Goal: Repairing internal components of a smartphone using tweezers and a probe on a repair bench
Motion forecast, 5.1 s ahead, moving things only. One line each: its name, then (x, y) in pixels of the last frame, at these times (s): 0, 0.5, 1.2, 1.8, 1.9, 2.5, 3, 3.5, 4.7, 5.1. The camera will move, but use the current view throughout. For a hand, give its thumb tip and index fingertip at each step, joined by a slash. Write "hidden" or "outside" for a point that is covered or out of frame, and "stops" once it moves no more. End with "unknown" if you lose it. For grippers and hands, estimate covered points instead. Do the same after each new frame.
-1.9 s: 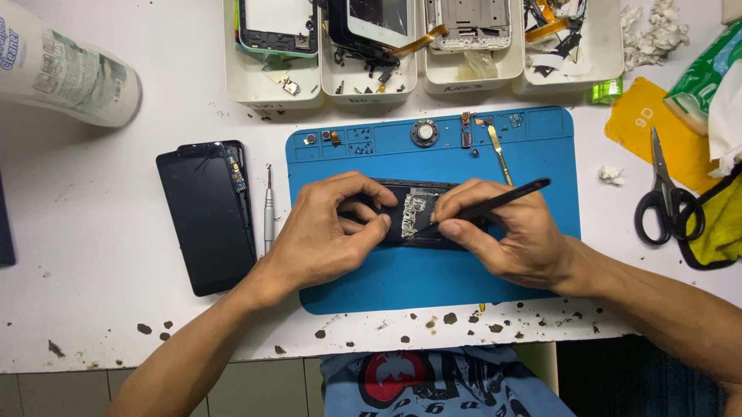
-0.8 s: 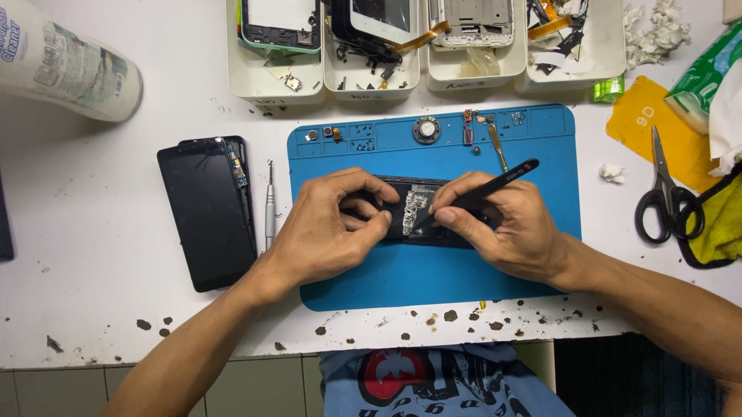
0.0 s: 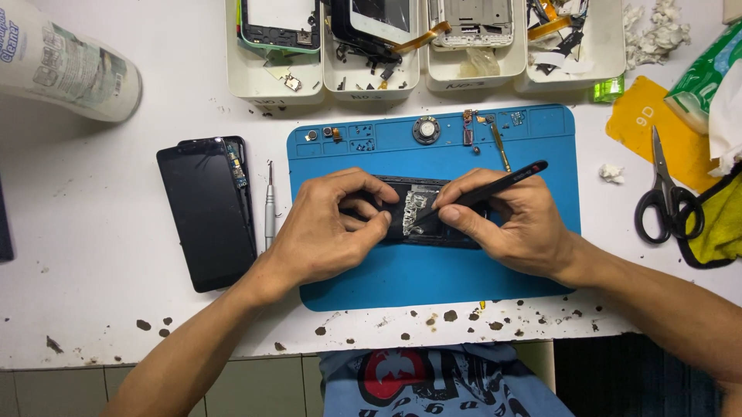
black tweezers: (480, 193) (481, 190) (480, 191) (485, 184) (483, 186) (492, 178) (487, 178) (490, 172) (491, 172) (481, 179)
right hand: (443, 206)/(443, 204) (445, 202)/(442, 202) (443, 202)/(440, 202) (448, 197)/(446, 195) (445, 198)/(442, 198) (457, 191)/(455, 189) (451, 190)/(447, 188) (453, 186)/(451, 182) (457, 184)/(453, 184) (447, 190)/(443, 188)

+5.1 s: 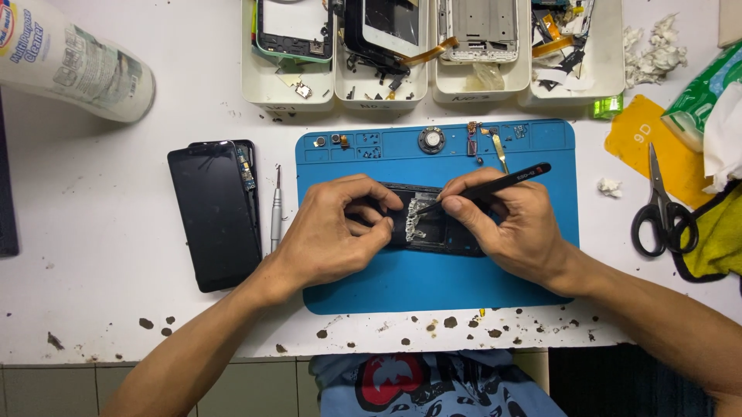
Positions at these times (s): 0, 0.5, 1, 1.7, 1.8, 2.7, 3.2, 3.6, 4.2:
black tweezers: (485, 189) (489, 186) (501, 178) (492, 182) stops
right hand: (451, 199)/(447, 197) (451, 197)/(448, 195) (467, 181)/(465, 182) (458, 185)/(455, 183) stops

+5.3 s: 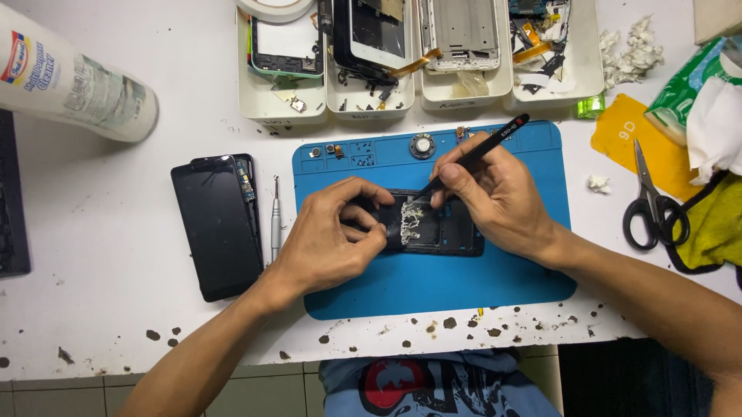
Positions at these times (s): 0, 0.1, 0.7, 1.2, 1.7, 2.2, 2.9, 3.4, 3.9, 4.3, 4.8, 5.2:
black tweezers: (471, 159) (468, 160) (463, 165) (465, 165) (468, 166) (471, 164) (484, 156) (471, 165) (470, 163) (469, 162) (521, 160) (489, 234)
right hand: (444, 165)/(437, 165) (442, 168)/(436, 170) (437, 174)/(433, 177) (437, 173)/(436, 176) (438, 174)/(435, 177) (443, 170)/(439, 176) (457, 160)/(454, 164) (442, 170)/(440, 172) (444, 166)/(440, 168) (443, 164)/(439, 166) (488, 178)/(487, 156) (455, 240)/(451, 240)

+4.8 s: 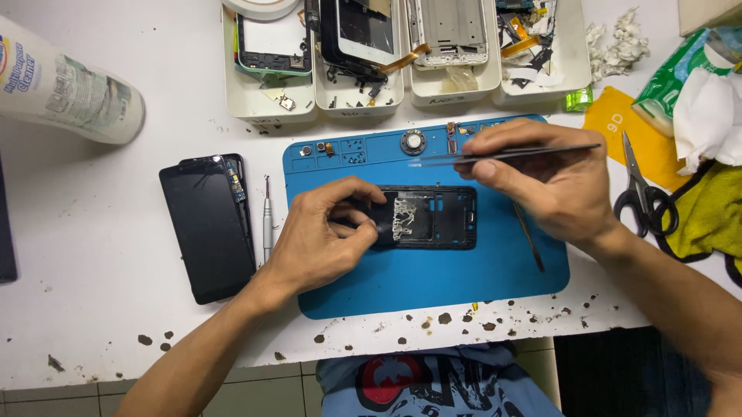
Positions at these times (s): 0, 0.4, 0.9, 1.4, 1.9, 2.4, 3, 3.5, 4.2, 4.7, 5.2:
black tweezers: (510, 154) (481, 229) (484, 235) (484, 239) (485, 244) (484, 238) (485, 238) (483, 244) (489, 239) (488, 239) (479, 227)
left hand: (364, 225)/(386, 208) (366, 226)/(380, 202) (365, 224)/(382, 201) (363, 224)/(378, 198) (363, 224)/(378, 198) (364, 224)/(379, 198) (363, 224)/(378, 198) (361, 222)/(381, 198) (366, 220)/(380, 208) (364, 219)/(371, 207) (363, 220)/(368, 208)
right hand: (479, 172)/(477, 151) (448, 235)/(444, 236) (447, 238)/(435, 240) (448, 241)/(435, 242) (443, 245)/(433, 244) (447, 241)/(439, 243) (447, 241)/(440, 242) (444, 244)/(434, 245) (446, 241)/(436, 242) (446, 241)/(433, 242) (451, 232)/(443, 228)

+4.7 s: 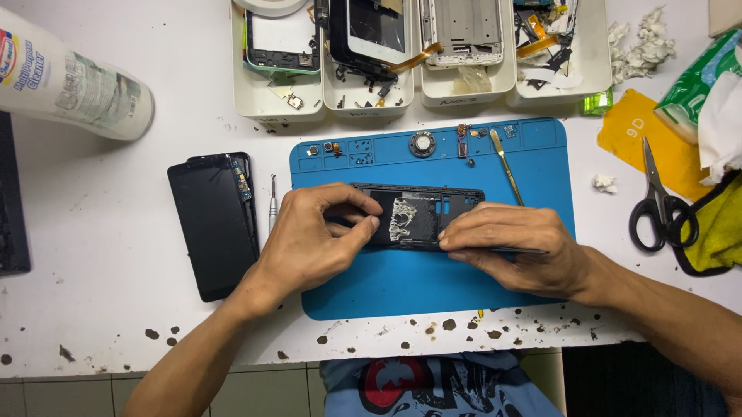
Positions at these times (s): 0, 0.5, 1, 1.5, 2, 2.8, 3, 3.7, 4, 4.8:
black tweezers: (496, 248) (488, 234) (496, 196) (463, 157) (464, 159) (464, 163) (461, 162) (467, 159) (464, 165) (463, 165)
right hand: (453, 247)/(440, 248) (458, 238)/(450, 234) (471, 206)/(461, 200) (443, 162)/(444, 149) (440, 166)/(444, 157) (437, 170)/(442, 162) (433, 170)/(439, 162) (444, 165)/(450, 157) (437, 172)/(443, 164) (436, 174)/(442, 166)

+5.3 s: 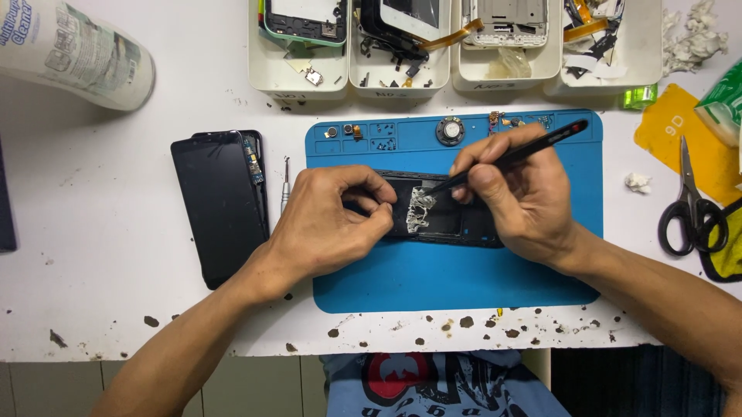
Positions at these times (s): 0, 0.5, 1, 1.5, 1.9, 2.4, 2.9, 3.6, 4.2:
black tweezers: (506, 159) (485, 171) (491, 166) (486, 172) (523, 151) (590, 179) (584, 187) (579, 172) (579, 172)
brass probe tool: hidden (523, 130) (523, 130) (523, 130) (523, 130) (523, 130) (523, 130) (569, 215) (610, 233)
right hand: (476, 167)/(485, 159) (454, 178)/(461, 172) (459, 175)/(467, 169) (452, 182)/(459, 173) (498, 159)/(501, 148) (565, 189)/(603, 200) (564, 207)/(592, 175) (562, 232)/(562, 223) (543, 215)/(523, 187)

